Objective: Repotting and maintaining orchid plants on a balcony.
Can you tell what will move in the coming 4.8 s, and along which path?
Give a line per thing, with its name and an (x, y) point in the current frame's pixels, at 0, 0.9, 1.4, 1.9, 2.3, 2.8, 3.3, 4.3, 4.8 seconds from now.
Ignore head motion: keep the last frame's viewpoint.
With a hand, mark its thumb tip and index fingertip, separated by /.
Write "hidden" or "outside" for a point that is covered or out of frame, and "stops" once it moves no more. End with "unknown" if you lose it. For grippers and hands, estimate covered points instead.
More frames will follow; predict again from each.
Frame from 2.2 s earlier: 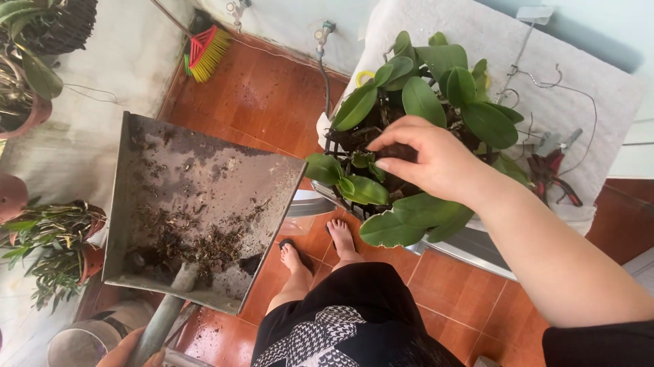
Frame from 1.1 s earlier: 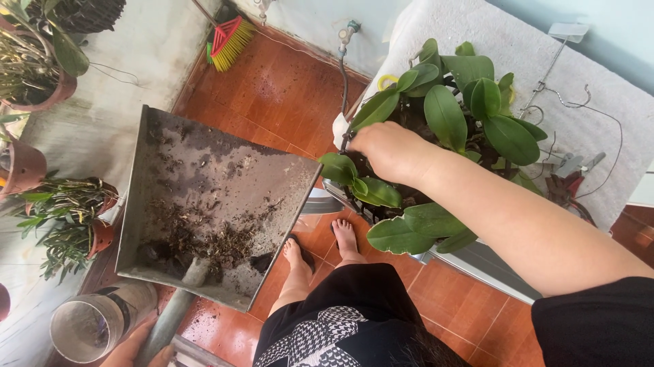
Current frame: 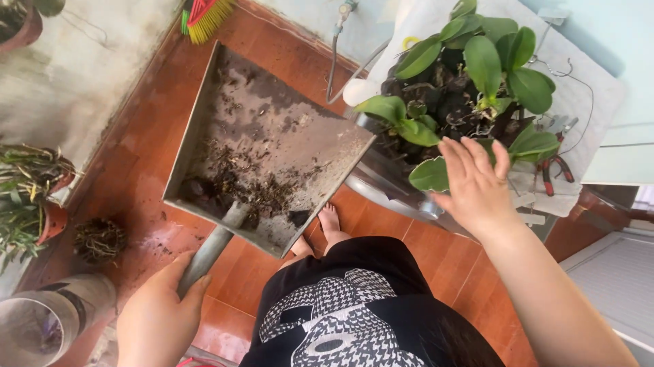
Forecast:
metal dustpan: (261, 158) (225, 152) (219, 145) (220, 149) (219, 149) (232, 140) (231, 142) (221, 163) (208, 207)
dark bark chunks: (199, 189) (199, 189) (199, 189) (199, 189) (199, 189) (199, 189) (199, 189) (199, 189) (210, 214)
left hand: (205, 282)/(188, 257) (193, 283)/(172, 264) (198, 275)/(179, 258) (204, 279)/(184, 263) (204, 280)/(184, 264) (217, 272)/(192, 257) (218, 278)/(192, 265) (206, 284)/(195, 264) (218, 298)/(210, 287)
right hand: (431, 202)/(443, 146) (471, 215)/(466, 207) (465, 177)/(454, 172) (480, 175)/(467, 164) (479, 176)/(478, 158) (464, 189)/(451, 159) (459, 174)/(466, 171) (280, 222)/(274, 214) (231, 239)/(204, 230)

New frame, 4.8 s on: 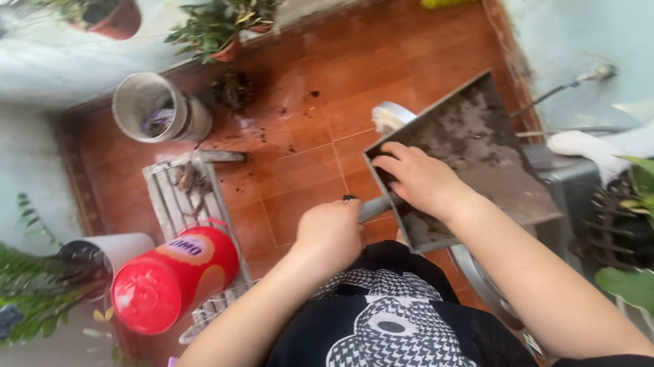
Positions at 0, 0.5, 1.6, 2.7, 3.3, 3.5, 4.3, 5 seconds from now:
metal dustpan: (462, 163) (426, 168) (212, 160) (147, 121) (147, 121) hidden hidden hidden
dark bark chunks: (377, 147) (366, 172) (323, 118) (380, 146) (516, 162) (589, 180) hidden hidden
left hand: (357, 228)/(351, 212) (345, 237)/(339, 222) (202, 223)/(199, 222) (185, 162)/(190, 158) (540, 130)/(553, 139) (624, 155)/(636, 177) outside outside
right hand: (392, 187)/(375, 163) (371, 194)/(360, 185) (310, 115)/(306, 106) (377, 141)/(376, 132) (523, 167)/(537, 150) (612, 199)/(640, 178) outside outside

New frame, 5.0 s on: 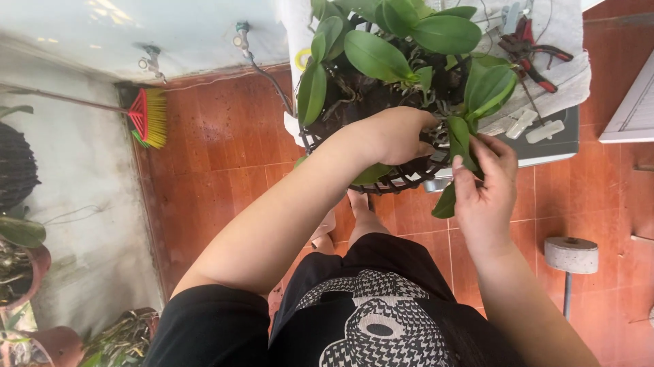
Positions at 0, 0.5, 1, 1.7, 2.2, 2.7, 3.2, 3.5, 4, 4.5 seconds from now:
left hand: (425, 152)/(430, 131) (390, 192)/(389, 192) (397, 159)/(400, 150) (402, 147)/(416, 136) (353, 127)/(364, 122) (353, 113)/(360, 105) (339, 70)/(356, 34) (304, 64)/(311, 44) (301, 76)/(296, 71) (304, 85)/(295, 69)
right hand: (458, 161)/(468, 137) (457, 161)/(465, 136) (453, 164)/(460, 138) (431, 177)/(449, 141) (435, 181)/(454, 137) (478, 168)/(476, 153) (457, 163)/(453, 152) (457, 163)/(451, 154) (445, 166)/(440, 159) (436, 170)/(436, 165)

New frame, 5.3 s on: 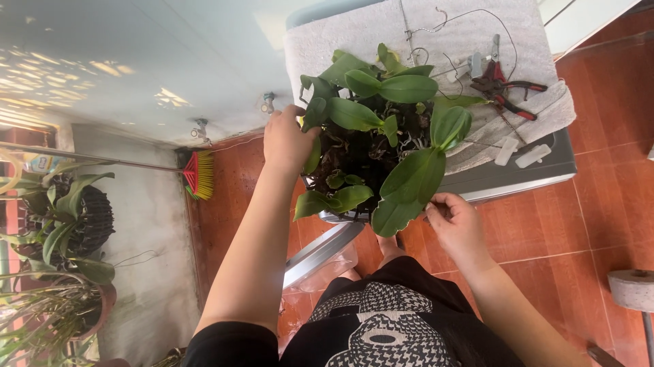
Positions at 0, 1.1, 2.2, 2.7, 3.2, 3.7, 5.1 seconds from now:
black basket of orchids: (372, 138) (372, 138) (372, 138) (368, 152) (370, 153) (357, 135) (364, 137)
left hand: (315, 131)/(301, 118) (315, 128)/(305, 118) (301, 129)/(304, 125) (305, 141)/(309, 132) (305, 149)/(310, 142) (295, 165)/(296, 154) (331, 187)/(329, 180)
right hand: (428, 206)/(425, 201) (429, 207)/(426, 200) (429, 210)/(425, 202) (427, 204)/(430, 188) (433, 191)/(432, 178) (448, 110)/(437, 111) (444, 103)/(444, 98)

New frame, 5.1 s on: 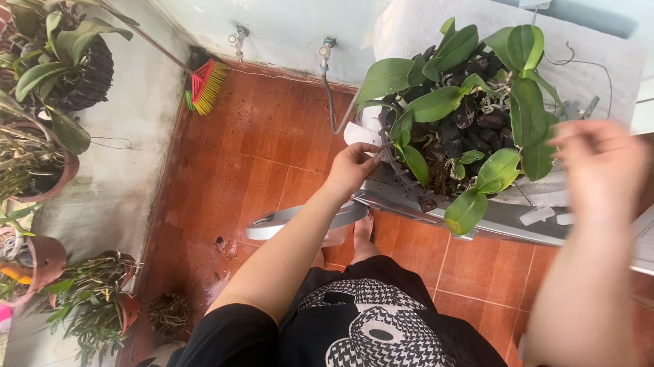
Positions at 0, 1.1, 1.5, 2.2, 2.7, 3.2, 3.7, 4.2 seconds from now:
left hand: (379, 160)/(379, 153) (382, 158)/(381, 154) (381, 160)/(380, 146) (378, 160)/(381, 147) (378, 160)/(382, 146) (380, 155)/(383, 141) stops
right hand: (552, 134)/(552, 129) (410, 136)/(417, 137) (417, 131)/(425, 133) (403, 151)/(407, 145) (400, 152)/(409, 142) (405, 142)/(409, 140) stops

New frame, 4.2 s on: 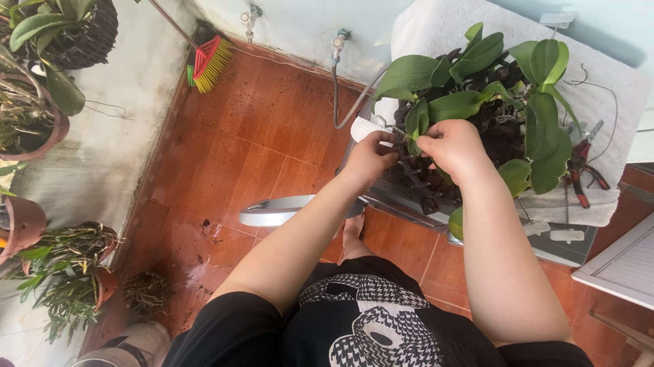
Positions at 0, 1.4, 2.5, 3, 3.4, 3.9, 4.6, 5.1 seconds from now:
left hand: (396, 157)/(396, 141) (394, 147)/(397, 141) (395, 153)/(398, 146) (399, 154)/(366, 123) (388, 152)/(366, 123) (385, 149)/(367, 121) (386, 148)/(369, 119) (390, 148)/(374, 118)
right hand: (419, 142)/(420, 143) (425, 141)/(425, 136) (428, 151)/(428, 145) (402, 163)/(404, 159) (404, 161)/(407, 167) (395, 159)/(395, 160) (403, 165)/(410, 158) (411, 156)/(405, 148)

